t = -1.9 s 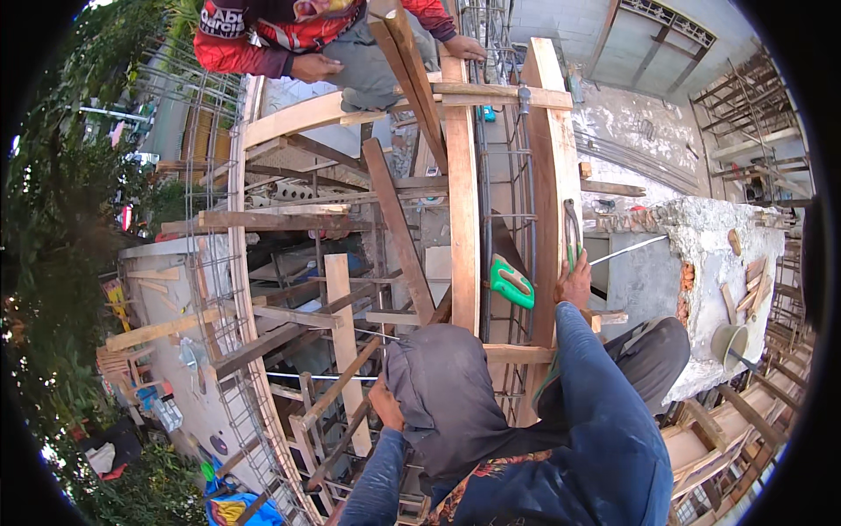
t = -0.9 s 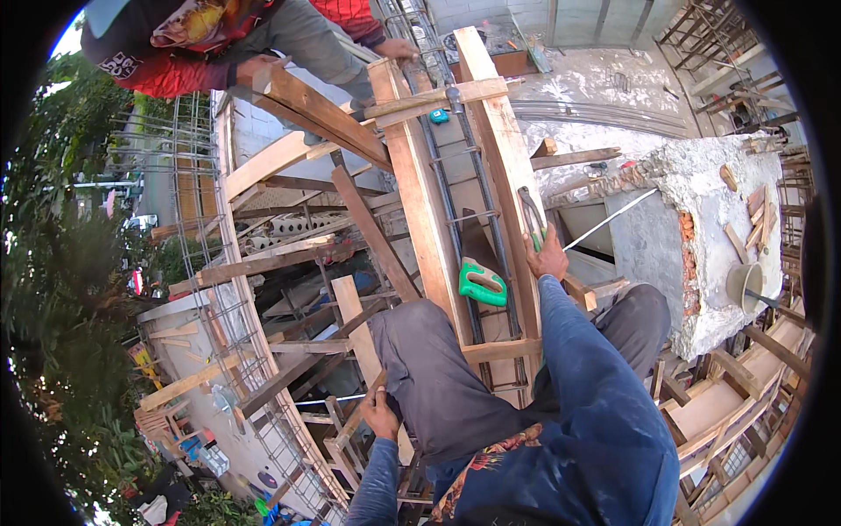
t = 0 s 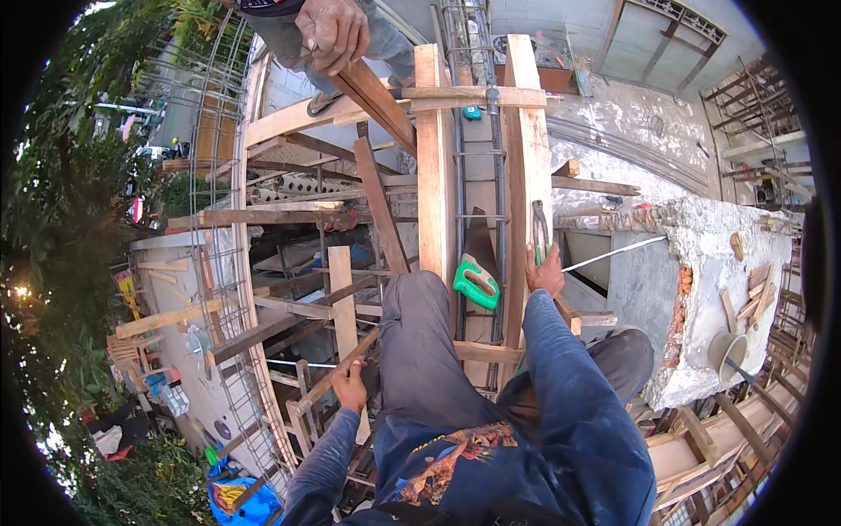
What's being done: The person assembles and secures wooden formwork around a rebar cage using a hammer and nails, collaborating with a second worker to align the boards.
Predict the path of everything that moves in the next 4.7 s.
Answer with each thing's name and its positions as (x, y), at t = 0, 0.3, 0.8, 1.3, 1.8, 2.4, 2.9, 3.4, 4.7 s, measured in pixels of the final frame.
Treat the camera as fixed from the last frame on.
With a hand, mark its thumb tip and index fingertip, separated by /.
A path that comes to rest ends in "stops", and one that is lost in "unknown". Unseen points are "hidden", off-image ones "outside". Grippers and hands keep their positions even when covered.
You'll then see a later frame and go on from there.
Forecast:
left hand: (356, 362)/(363, 362) (356, 363)/(363, 363) (358, 362)/(365, 363) (361, 361)/(366, 361) (366, 356)/(367, 358) (371, 350)/(371, 351) stops
right hand: (530, 247)/(556, 243) (530, 247)/(555, 245) (532, 247)/(557, 244) (532, 245)/(557, 241) (534, 243)/(559, 235) (543, 210)/(564, 200) unknown

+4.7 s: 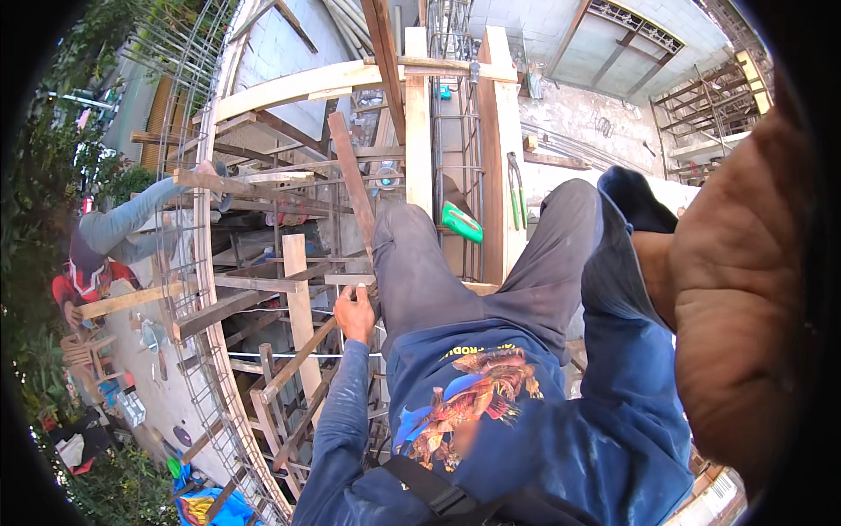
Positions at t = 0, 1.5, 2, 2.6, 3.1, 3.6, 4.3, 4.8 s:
right hand: (779, 280)/(784, 267) (788, 225)/(789, 172) unknown

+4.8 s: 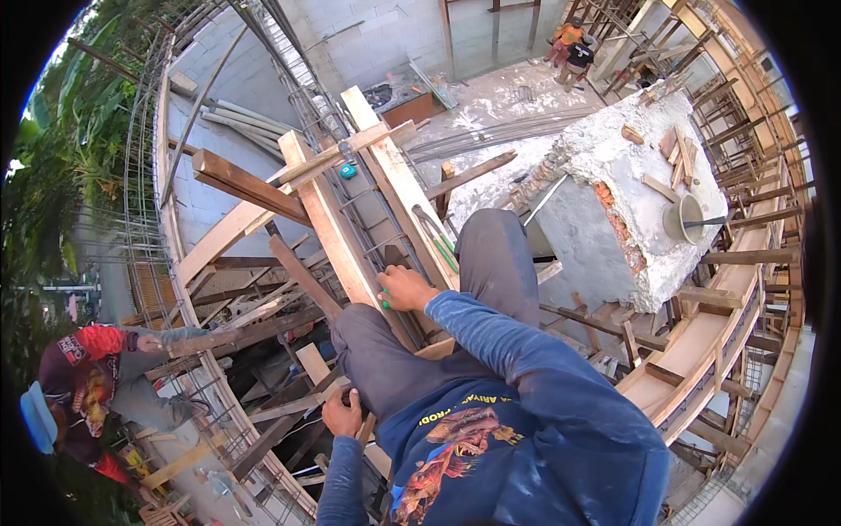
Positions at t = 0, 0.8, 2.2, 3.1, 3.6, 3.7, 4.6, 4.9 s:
left hand: (356, 391)/(350, 389) (353, 392)/(348, 392) (356, 391)/(351, 390) (343, 390)/(340, 391) (346, 388)/(338, 390) (341, 361)/(332, 363) (354, 345)/(345, 348) (384, 525)/(382, 516)
right hand: (383, 297)/(385, 280) (382, 295)/(384, 279) (406, 245)/(406, 240) (426, 244)/(457, 221) (415, 239)/(441, 226) (416, 241)/(440, 227) (420, 242)/(445, 226) (422, 240)/(447, 225)

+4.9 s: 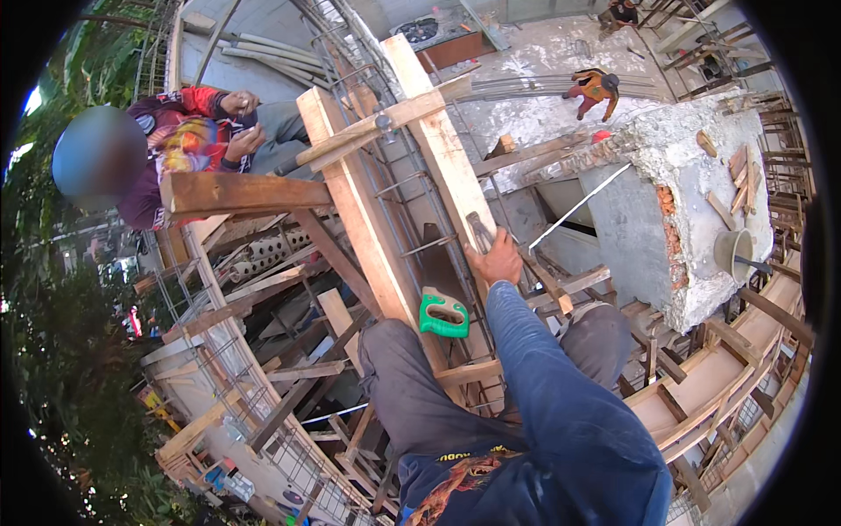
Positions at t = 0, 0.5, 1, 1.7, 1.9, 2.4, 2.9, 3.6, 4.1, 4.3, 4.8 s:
left hand: outside/(391, 519) (393, 500)/(391, 490) (385, 498)/(385, 492) outside/(438, 524) outside/(456, 519) (480, 507)/(508, 469) (394, 277)/(354, 269) (415, 293)/(363, 281) (416, 294)/(364, 277) stops

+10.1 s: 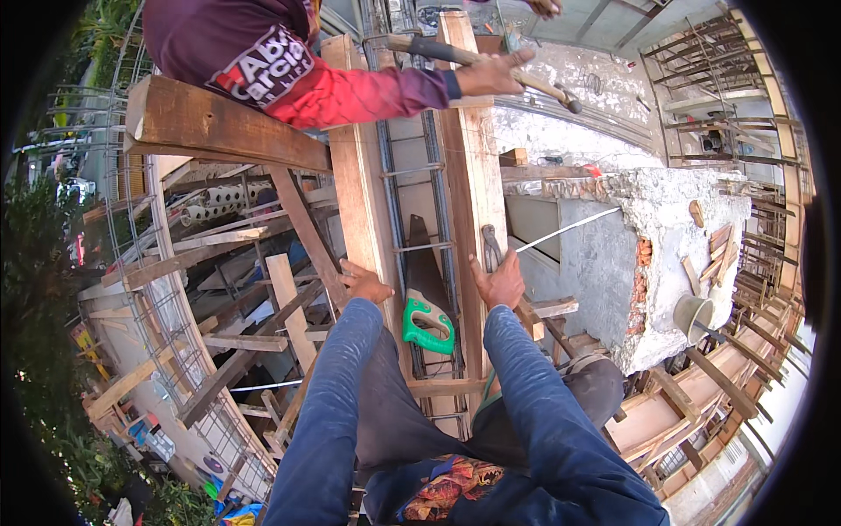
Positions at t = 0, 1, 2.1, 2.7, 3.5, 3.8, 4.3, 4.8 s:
left hand: (393, 293)/(340, 262) (382, 290)/(332, 265) (356, 287)/(323, 266) (369, 290)/(320, 260) (365, 290)/(320, 264) (354, 288)/(314, 260) (363, 287)/(317, 263) (365, 290)/(317, 262)

